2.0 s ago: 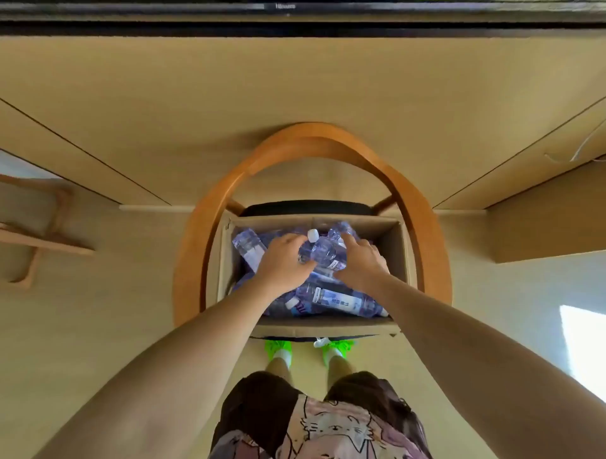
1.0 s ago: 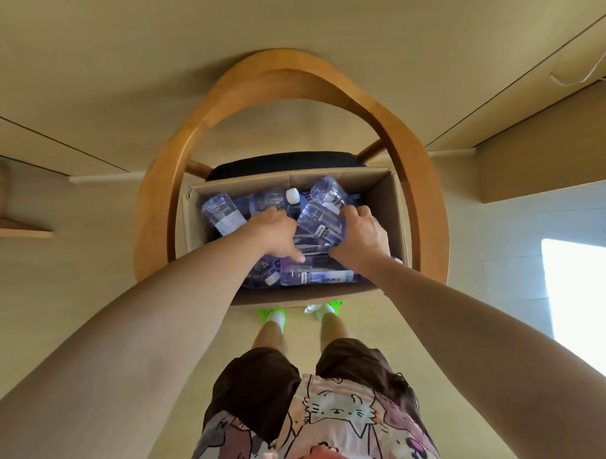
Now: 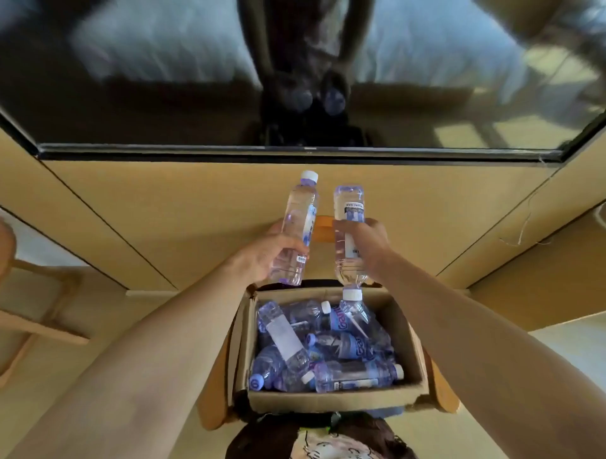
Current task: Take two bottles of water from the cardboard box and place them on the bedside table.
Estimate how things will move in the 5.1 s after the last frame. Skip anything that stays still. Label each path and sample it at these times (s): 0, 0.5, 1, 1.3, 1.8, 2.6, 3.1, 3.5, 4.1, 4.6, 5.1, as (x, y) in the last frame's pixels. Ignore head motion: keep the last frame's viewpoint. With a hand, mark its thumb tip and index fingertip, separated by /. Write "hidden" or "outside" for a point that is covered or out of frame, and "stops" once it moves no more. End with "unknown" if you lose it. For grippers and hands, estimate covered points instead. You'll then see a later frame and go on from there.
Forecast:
clear water bottle with white cap: (297, 230) (236, 201) outside hidden hidden hidden hidden hidden hidden hidden hidden
clear water bottle with white cap: (350, 241) (307, 191) outside hidden hidden hidden hidden hidden hidden hidden hidden
left hand: (309, 254)/(306, 227) (268, 185)/(246, 186) outside unknown
right hand: (332, 230)/(341, 229) (278, 171)/(299, 170) outside unknown

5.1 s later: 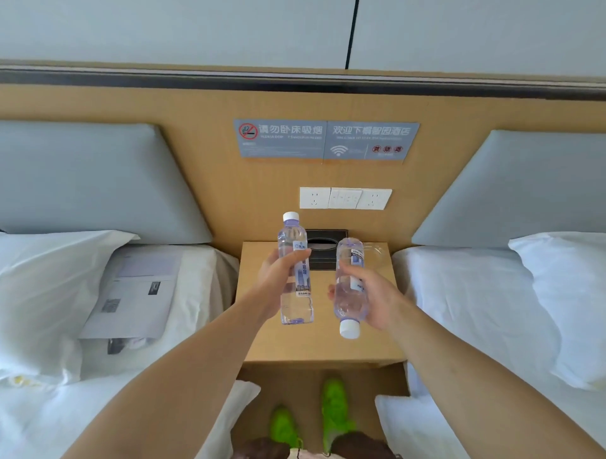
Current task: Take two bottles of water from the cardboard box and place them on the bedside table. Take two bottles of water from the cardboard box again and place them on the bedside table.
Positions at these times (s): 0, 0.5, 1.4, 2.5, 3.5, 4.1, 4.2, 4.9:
clear water bottle with white cap: (294, 271) (306, 258) (304, 262) (305, 259) (306, 252) hidden hidden hidden
clear water bottle with white cap: (350, 285) (347, 273) (327, 258) (322, 255) (324, 251) hidden hidden hidden
left hand: (311, 253)/(300, 250) (316, 262)/(299, 247) (306, 270)/(304, 255) (308, 272)/(302, 249) (349, 175)/(345, 148) outside outside unknown
right hand: (333, 266)/(336, 274) (341, 285)/(350, 276) (325, 264)/(326, 250) (317, 263)/(322, 246) (356, 197)/(372, 166) outside outside unknown

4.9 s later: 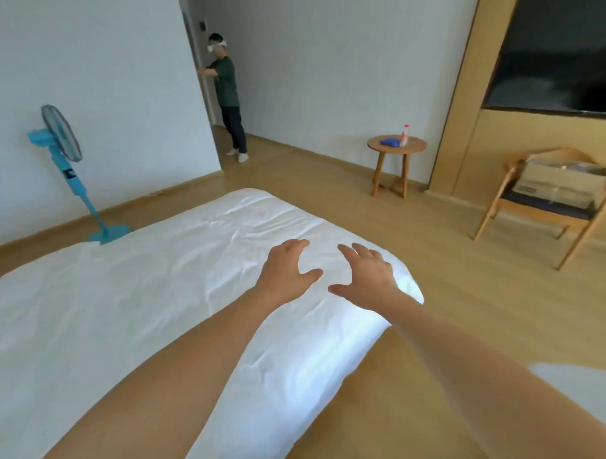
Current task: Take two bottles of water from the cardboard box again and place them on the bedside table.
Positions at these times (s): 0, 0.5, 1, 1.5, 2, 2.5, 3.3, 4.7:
clear water bottle with blue-white label: hidden hidden hidden hidden hidden hidden (592, 153) (585, 182)
left hand: (321, 269)/(306, 241) (464, 230)/(459, 208) (518, 198)/(516, 182) (559, 171)/(554, 160) (562, 151)/(560, 144) (562, 141)/(561, 136) (574, 150)/(570, 148) (550, 173)/(556, 176)
right hand: (328, 285)/(342, 242) (462, 245)/(486, 218) (513, 207)/(541, 189) (563, 180)/(585, 165) (559, 161)/(578, 149) (560, 149)/(576, 140) (572, 154)/(582, 152) (580, 180)/(576, 183)

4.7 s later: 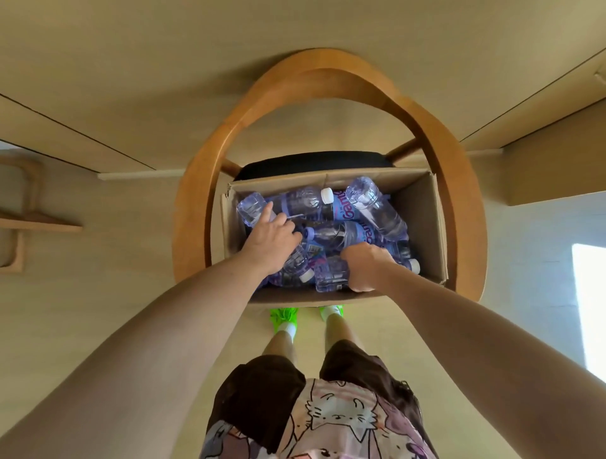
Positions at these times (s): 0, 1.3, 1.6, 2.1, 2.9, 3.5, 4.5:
clear water bottle with pale label: (271, 233) (277, 102) (217, 7) outside hidden outside hidden
clear water bottle with blue-white label: (365, 272) (393, 146) (394, 41) (152, 134) hidden hidden hidden
left hand: (278, 248)/(293, 235) (332, 56)/(303, 54) outside unknown
right hand: (354, 275)/(346, 262) (373, 75)/(375, 100) outside outside/(27, 52) unknown

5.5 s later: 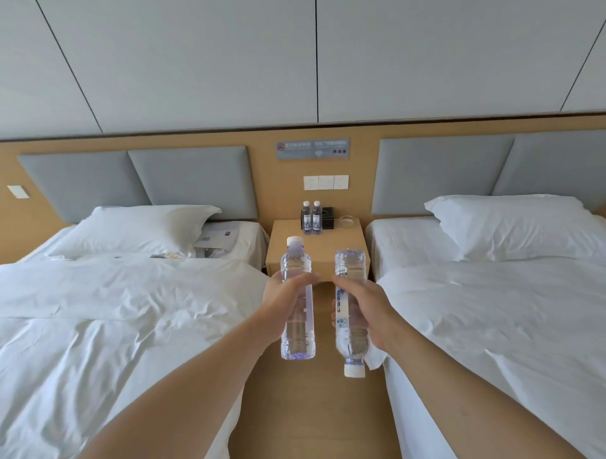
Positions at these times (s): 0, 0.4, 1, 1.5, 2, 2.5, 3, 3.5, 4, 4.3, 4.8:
clear water bottle with pale label: (297, 300) (304, 229) (303, 189) (312, 194) (308, 214) (312, 221) (315, 218) (312, 214) stops
clear water bottle with blue-white label: (351, 311) (336, 234) (327, 189) (331, 196) (328, 209) (325, 205) (325, 203) (325, 201) stops
left hand: (320, 278)/(310, 274) (320, 214)/(312, 217) (314, 180)/(309, 183) (320, 190)/(314, 192) (311, 219)/(308, 214) (310, 226)/(314, 219) (314, 224)/(315, 215) (310, 221)/(312, 213) (311, 220)/(311, 211) (306, 212)/(306, 205) (294, 207)/(295, 200)
right hand: (330, 279)/(333, 288) (324, 217)/(327, 227) (319, 183)/(322, 192) (322, 198)/(325, 203) (323, 214)/(327, 217) (324, 208)/(325, 208) (322, 203)/(325, 207) (324, 199)/(327, 204) (325, 201)/(328, 205) (326, 202)/(328, 203) (313, 209)/(310, 209)

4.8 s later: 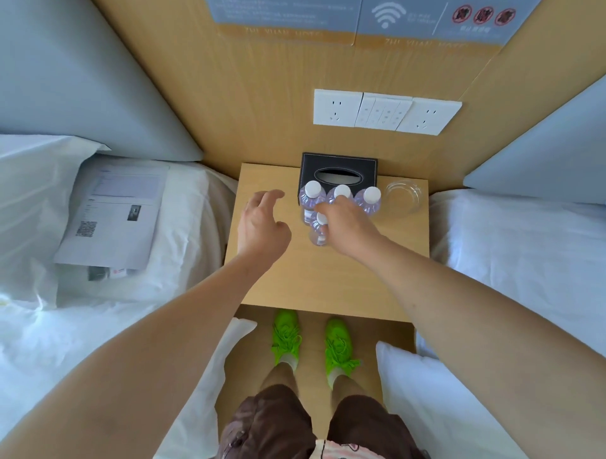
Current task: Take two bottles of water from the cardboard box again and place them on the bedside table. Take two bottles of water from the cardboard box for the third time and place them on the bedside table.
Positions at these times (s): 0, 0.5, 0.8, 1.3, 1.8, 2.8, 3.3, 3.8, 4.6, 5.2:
left hand: (273, 226)/(279, 194) (261, 211)/(269, 183) (315, 179)/(325, 149) outside unknown
right hand: (327, 223)/(318, 215) (312, 224)/(320, 212) (357, 205)/(374, 191) outside unknown

